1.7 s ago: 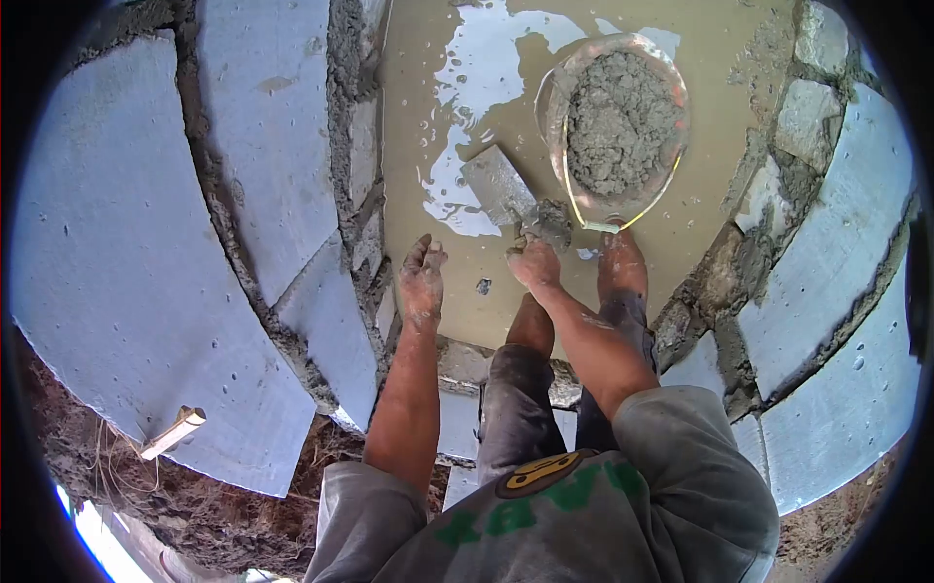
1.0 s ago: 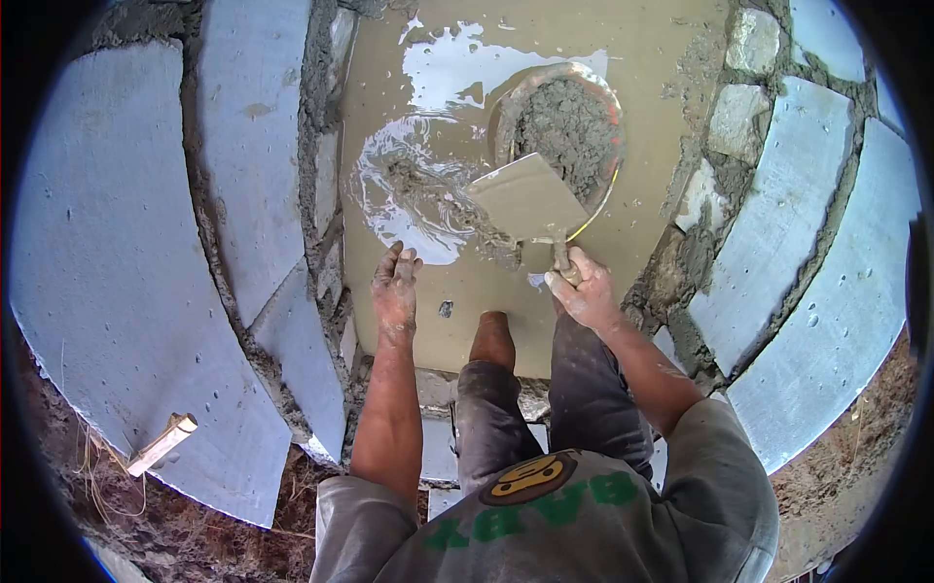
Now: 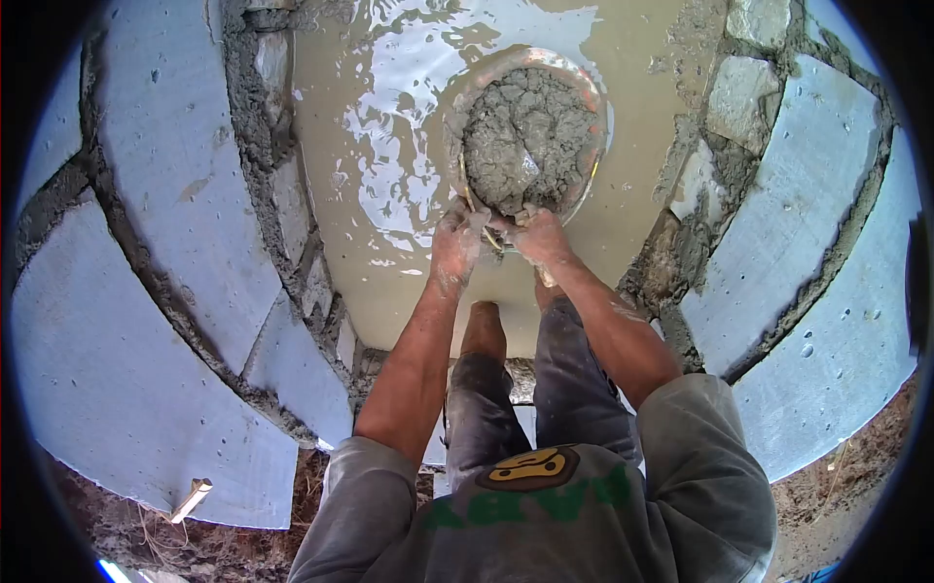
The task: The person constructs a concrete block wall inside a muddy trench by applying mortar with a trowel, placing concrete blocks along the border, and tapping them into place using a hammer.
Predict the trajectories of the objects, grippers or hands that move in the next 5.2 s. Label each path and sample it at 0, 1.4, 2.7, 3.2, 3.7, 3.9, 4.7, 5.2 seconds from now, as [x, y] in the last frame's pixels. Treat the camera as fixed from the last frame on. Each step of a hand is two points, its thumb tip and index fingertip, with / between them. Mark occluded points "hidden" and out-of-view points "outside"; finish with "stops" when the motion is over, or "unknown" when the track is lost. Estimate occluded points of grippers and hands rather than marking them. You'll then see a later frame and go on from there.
steel trowel with wooden handle: [509, 172] [512, 177] [391, 456] [385, 491] [409, 475] [402, 464] [378, 472] [346, 472]
left hand: [484, 213]/[481, 201] [453, 193]/[465, 192] [427, 511]/[432, 495] [457, 513]/[462, 497] [439, 471]/[444, 454] [423, 469]/[432, 453] [428, 489]/[435, 472] [441, 491]/[449, 476]
right hand: [513, 231]/[525, 216] [509, 239]/[515, 228] [423, 468]/[420, 457] [399, 495]/[405, 493] [418, 482]/[421, 477] [409, 468]/[414, 465] [382, 475]/[376, 465] [352, 475]/[346, 465]

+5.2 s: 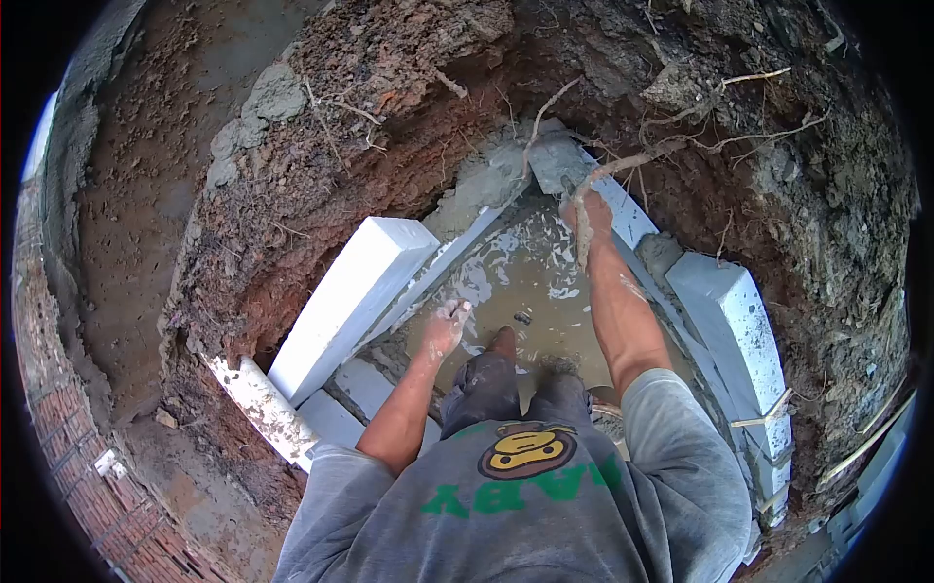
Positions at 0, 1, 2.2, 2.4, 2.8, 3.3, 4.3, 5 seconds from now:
steel trowel with wooden handle: [560, 172] [596, 463] [590, 419] [590, 420] [601, 448] [623, 405] [605, 219] [614, 220]
left hand: [469, 304]/[462, 303] [629, 390]/[623, 373] [617, 418]/[605, 408] [611, 412]/[603, 400] [644, 404]/[641, 391] [573, 357]/[567, 349] [536, 151]/[557, 145] [536, 143]/[562, 145]
right hand: [568, 205]/[575, 202] [572, 475]/[571, 476] [579, 422]/[573, 422] [579, 426]/[571, 424] [585, 461]/[582, 459] [609, 441]/[615, 431] [612, 256]/[623, 242] [617, 260]/[630, 247]

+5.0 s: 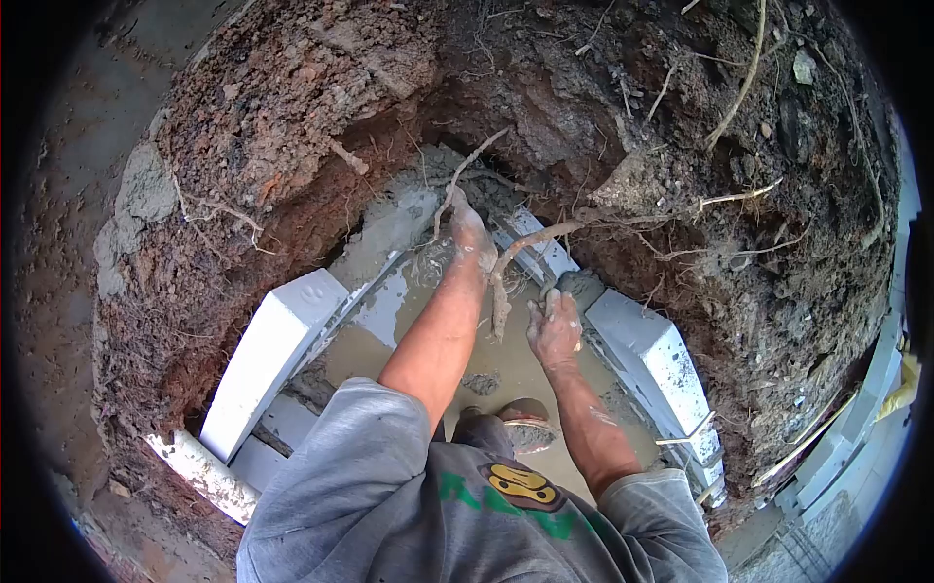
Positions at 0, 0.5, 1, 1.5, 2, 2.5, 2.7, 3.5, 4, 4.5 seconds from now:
steel trowel with wooden handle: [534, 268] [523, 265] [500, 232] [493, 218] [531, 304] [518, 340] [518, 338] [512, 332] [533, 337] [528, 350]
left hand: [452, 186]/[480, 184] [450, 185]/[467, 183] [432, 197]/[454, 190] [433, 194]/[456, 193] [473, 197]/[478, 200] [504, 175]/[494, 169] [503, 170]/[502, 172] [504, 164]/[500, 159] [510, 165]/[503, 155] [505, 189]/[504, 195]
right hand: [536, 310]/[550, 297] [530, 298]/[545, 285] [521, 285]/[530, 268] [507, 263]/[513, 250] [515, 362]/[531, 355] [510, 391]/[528, 383] [512, 391]/[529, 382] [511, 385]/[525, 379] [526, 390]/[540, 383] [524, 405]/[542, 395]

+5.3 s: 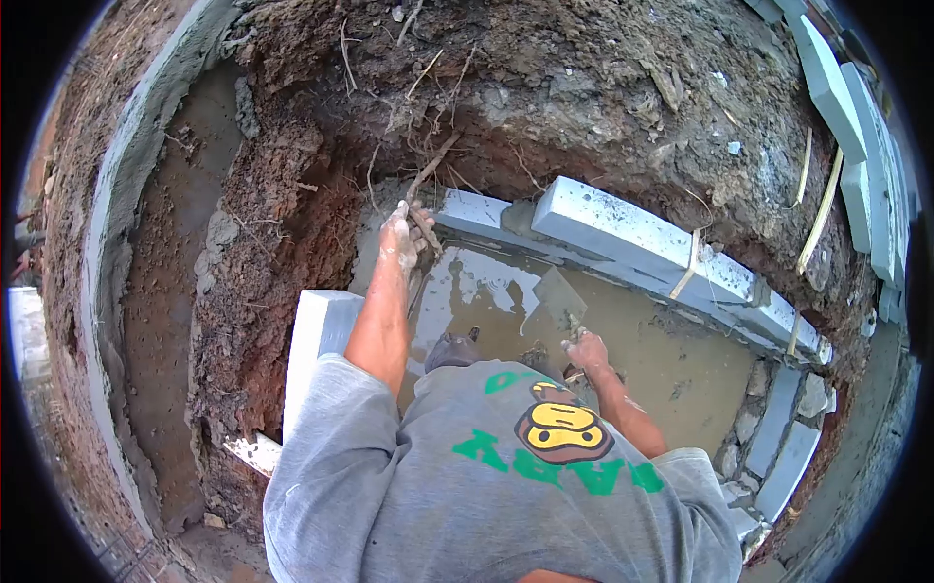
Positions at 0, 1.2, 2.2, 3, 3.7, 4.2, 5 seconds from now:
steel trowel with wooden handle: [562, 303] [612, 343] [623, 365] [643, 398] [634, 383] [607, 428] [573, 339]
left hand: [404, 203]/[419, 206] [405, 187]/[419, 194] [415, 200]/[407, 198] [483, 252]/[468, 235] [488, 278]/[477, 273] [545, 303]/[536, 295] [559, 333]/[550, 323]
right hand: [563, 344]/[579, 338] [601, 372]/[609, 374] [602, 385]/[607, 389] [633, 417]/[638, 416] [625, 404]/[626, 408] [591, 446]/[590, 448] [556, 348]/[553, 354]

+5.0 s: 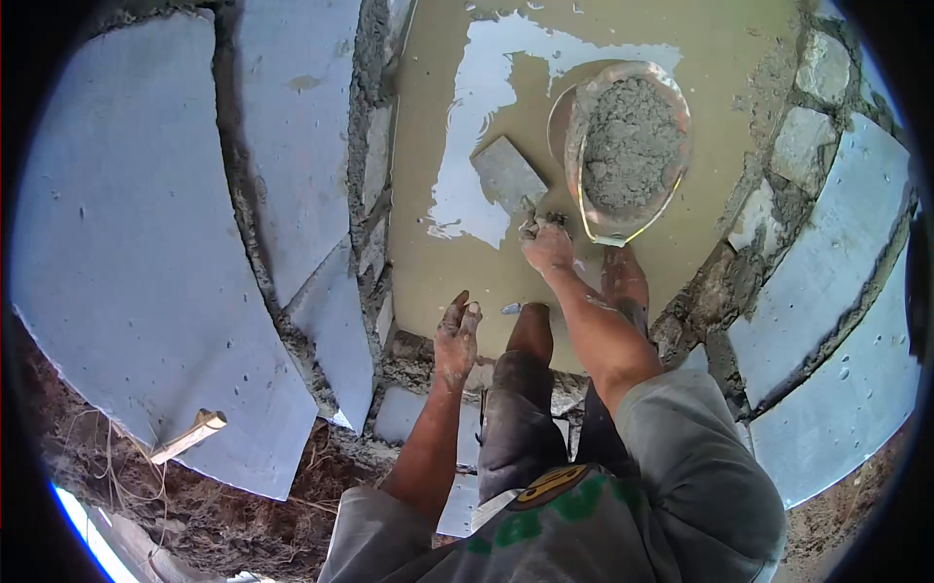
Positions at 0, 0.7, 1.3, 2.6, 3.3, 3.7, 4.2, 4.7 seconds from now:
steel trowel with wooden handle: [514, 182] [597, 216] [664, 156] [645, 167] [653, 159] [614, 172] [602, 165] [678, 205]
left hand: [473, 306]/[463, 294] [477, 257]/[476, 249] [577, 165]/[565, 167] [567, 158]/[551, 159] [573, 161]/[543, 163] [565, 161]/[551, 179] [561, 163]/[552, 176] [455, 251]/[453, 247]
right hand: [525, 237]/[541, 226] [607, 287]/[620, 275] [685, 206]/[695, 199] [684, 218]/[685, 208] [659, 219]/[665, 212] [609, 230]/[617, 228] [594, 217]/[600, 215] [703, 274]/[706, 259]

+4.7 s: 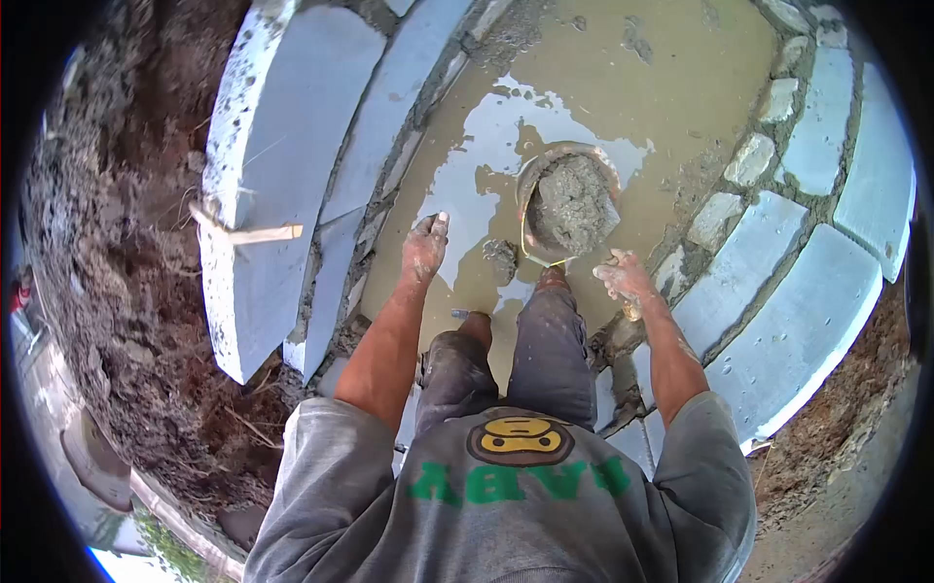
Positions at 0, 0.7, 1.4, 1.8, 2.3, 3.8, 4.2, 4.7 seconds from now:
steel trowel with wooden handle: [584, 226] [328, 391] [286, 369] [282, 391] [293, 353] [599, 260] [576, 217] [555, 204]
left hand: [447, 217]/[442, 222] [349, 407]/[364, 383] [301, 397]/[301, 376] [309, 401]/[305, 376] [296, 399]/[306, 369] [416, 273]/[426, 275] [507, 246]/[504, 250] [512, 223]/[505, 224]
right hand: [596, 269]/[600, 264] [353, 401]/[357, 394] [305, 384]/[300, 371] [287, 399]/[294, 380] [300, 364]/[310, 345] [603, 299]/[609, 296] [580, 245]/[588, 248] [554, 230]/[557, 234]

